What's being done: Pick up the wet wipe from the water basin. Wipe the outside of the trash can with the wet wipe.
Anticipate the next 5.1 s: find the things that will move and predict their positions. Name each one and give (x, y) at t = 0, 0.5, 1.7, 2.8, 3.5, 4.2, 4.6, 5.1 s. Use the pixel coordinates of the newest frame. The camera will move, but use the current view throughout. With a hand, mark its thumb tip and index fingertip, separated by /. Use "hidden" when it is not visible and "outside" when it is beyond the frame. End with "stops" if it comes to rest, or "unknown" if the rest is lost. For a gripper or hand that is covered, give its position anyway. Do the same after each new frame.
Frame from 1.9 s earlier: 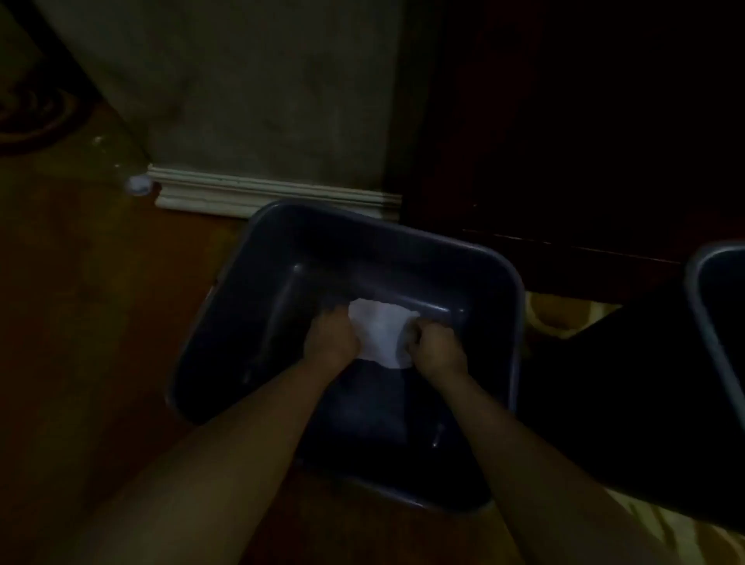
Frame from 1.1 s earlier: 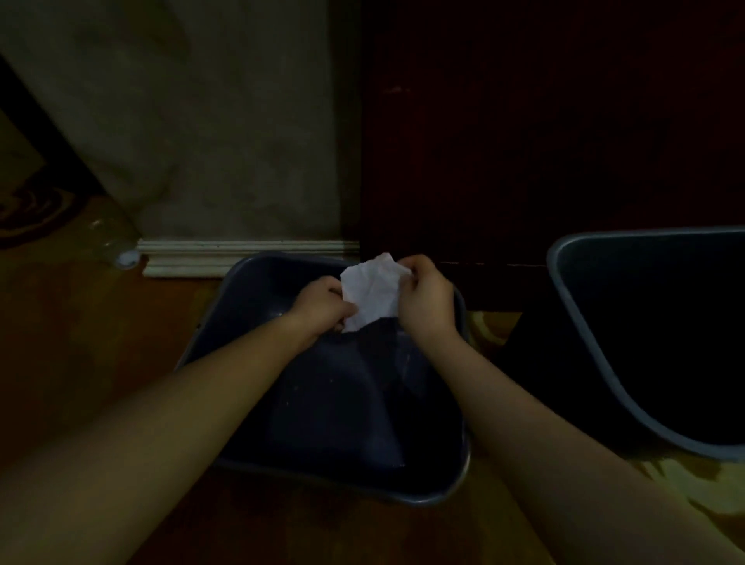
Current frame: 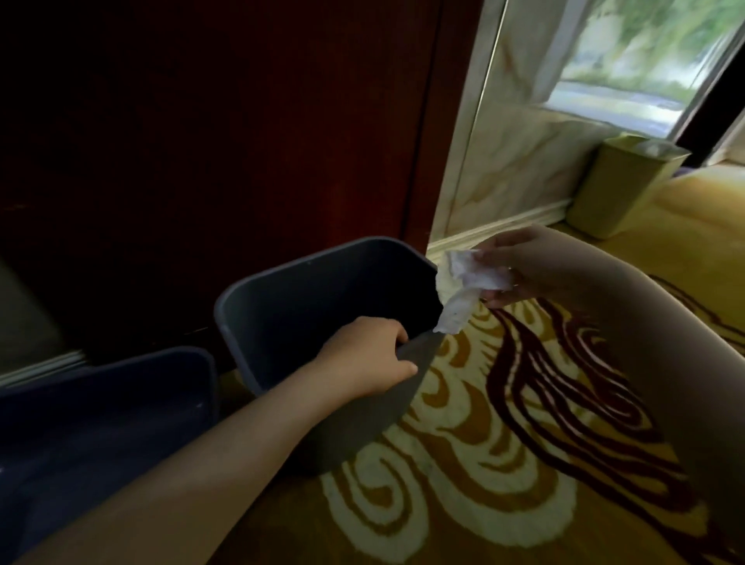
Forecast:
white wet wipe: (464, 285) (464, 257) (372, 343) (312, 343) (388, 366) (391, 414) (461, 363) (355, 345)
gray plastic trash can: (335, 355) (324, 346) (373, 384) (373, 391) (371, 384) (371, 380) (369, 385) (366, 397)
left hand: (418, 361)/(411, 332) (378, 295)/(380, 293) (307, 326)/(319, 320) (290, 334)/(300, 330) (293, 335)/(298, 332) (289, 345)/(300, 330) (284, 352)/(296, 338) (278, 368)/(291, 351)
right hand: (473, 259)/(466, 265) (492, 241)/(478, 241) (345, 354)/(351, 316) (297, 352)/(307, 320) (369, 387)/(371, 356) (373, 458)/(377, 412) (459, 376)/(451, 372) (344, 357)/(350, 329)

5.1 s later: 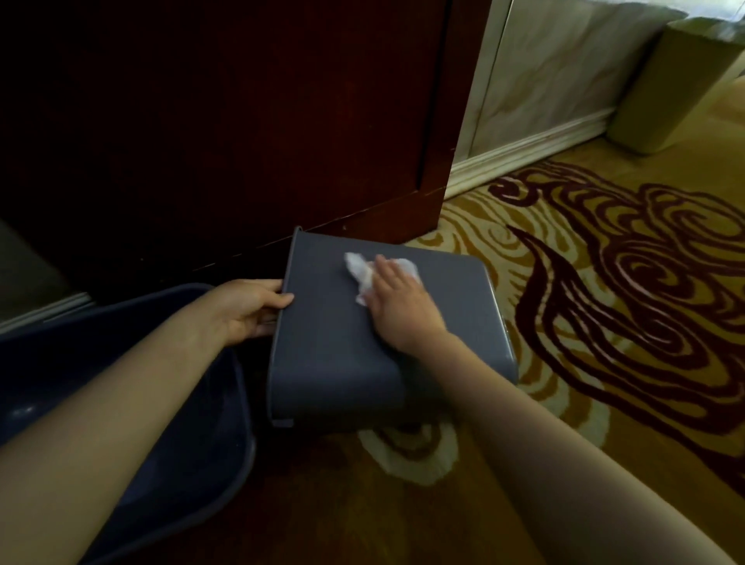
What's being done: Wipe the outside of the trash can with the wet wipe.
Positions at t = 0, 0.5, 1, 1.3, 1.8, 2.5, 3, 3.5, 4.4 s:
white wet wipe: (377, 275) (487, 311) (486, 252) (410, 172) (353, 299) (422, 195) (488, 262) (401, 265) (534, 319)
gray plastic trash can: (387, 332) (375, 332) (383, 320) (409, 287) (413, 313) (419, 262) (423, 293) (426, 352) (412, 351)
left hand: (294, 302)/(307, 284) (316, 228)/(313, 240) (307, 185)/(318, 195) (306, 211)/(326, 206) (318, 215)/(336, 240) (310, 200)/(326, 202) (310, 229)/(336, 234) (309, 247)/(345, 271) (325, 282)/(338, 295)
right hand: (367, 288)/(371, 258) (485, 329)/(492, 297) (486, 256)/(468, 249) (403, 190)/(393, 179) (330, 337)/(323, 293) (422, 215)/(410, 200) (460, 282)/(471, 252) (382, 286)/(375, 268) (536, 319)/(520, 324)

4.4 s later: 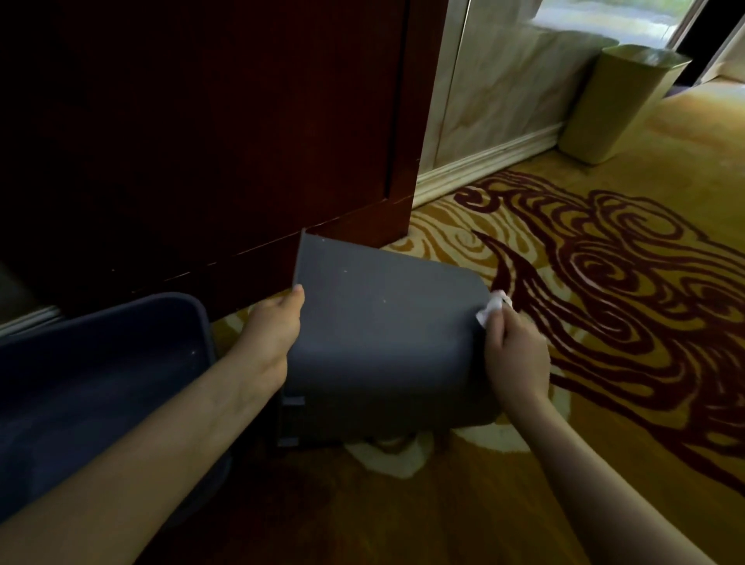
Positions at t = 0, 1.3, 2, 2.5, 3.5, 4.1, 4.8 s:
white wet wipe: (494, 309) (519, 269) (469, 274) (431, 314) (458, 303) (314, 267) (299, 342)
gray plastic trash can: (384, 344) (390, 312) (383, 331) (372, 373) (378, 369) stops
left hand: (300, 282)/(312, 294) (310, 246)/(315, 236) (290, 245)/(308, 258) (287, 363)/(300, 350) (284, 280)/(297, 297) (285, 264)/(298, 279) (296, 280)/(308, 292)
right hand: (495, 309)/(481, 315) (524, 283)/(507, 272) (475, 284)/(470, 276) (439, 283)/(429, 287) (473, 320)/(466, 299) (331, 282)/(319, 270) (310, 359)/(299, 340)

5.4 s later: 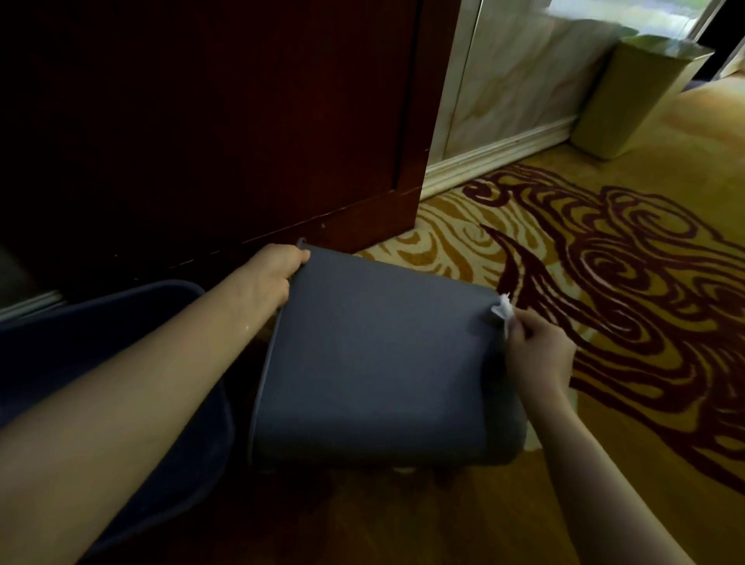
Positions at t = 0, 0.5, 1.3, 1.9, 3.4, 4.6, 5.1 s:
white wet wipe: (504, 311) (462, 241) (491, 262) (297, 228) (524, 267) (515, 267) (547, 214)
gray plastic trash can: (382, 361) (389, 288) (385, 314) (408, 289) (400, 292) (377, 329) (373, 320)
left hand: (313, 255)/(311, 256) (305, 258)/(309, 230) (293, 246)/(308, 240) (304, 259)/(327, 246) (308, 278)/(328, 262) (285, 282)/(292, 266) (380, 293)/(405, 281)
right hand: (515, 319)/(509, 308) (472, 245)/(464, 230) (505, 278)/(502, 265) (311, 247)/(304, 223) (528, 275)/(522, 275) (521, 273)/(515, 267) (552, 221)/(551, 206)

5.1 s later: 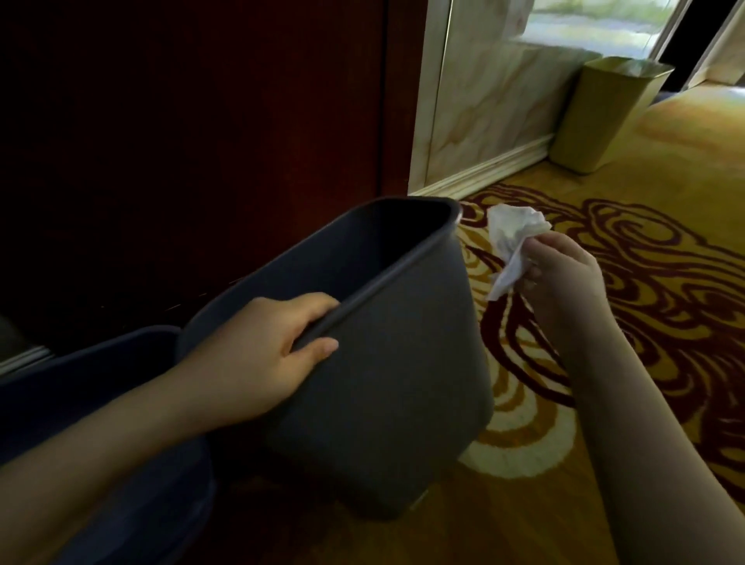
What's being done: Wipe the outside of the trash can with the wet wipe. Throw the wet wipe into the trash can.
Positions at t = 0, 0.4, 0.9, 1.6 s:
white wet wipe: (513, 242) (484, 224) (290, 230) hidden
gray plastic trash can: (355, 355) (309, 275) (276, 299) (276, 299)
left hand: (347, 337)/(368, 324) (321, 316)/(324, 320) (312, 290)/(293, 237) (220, 241)/(224, 226)
right hand: (518, 249)/(516, 235) (494, 215)/(481, 212) (280, 210)/(289, 226) (281, 258)/(278, 228)

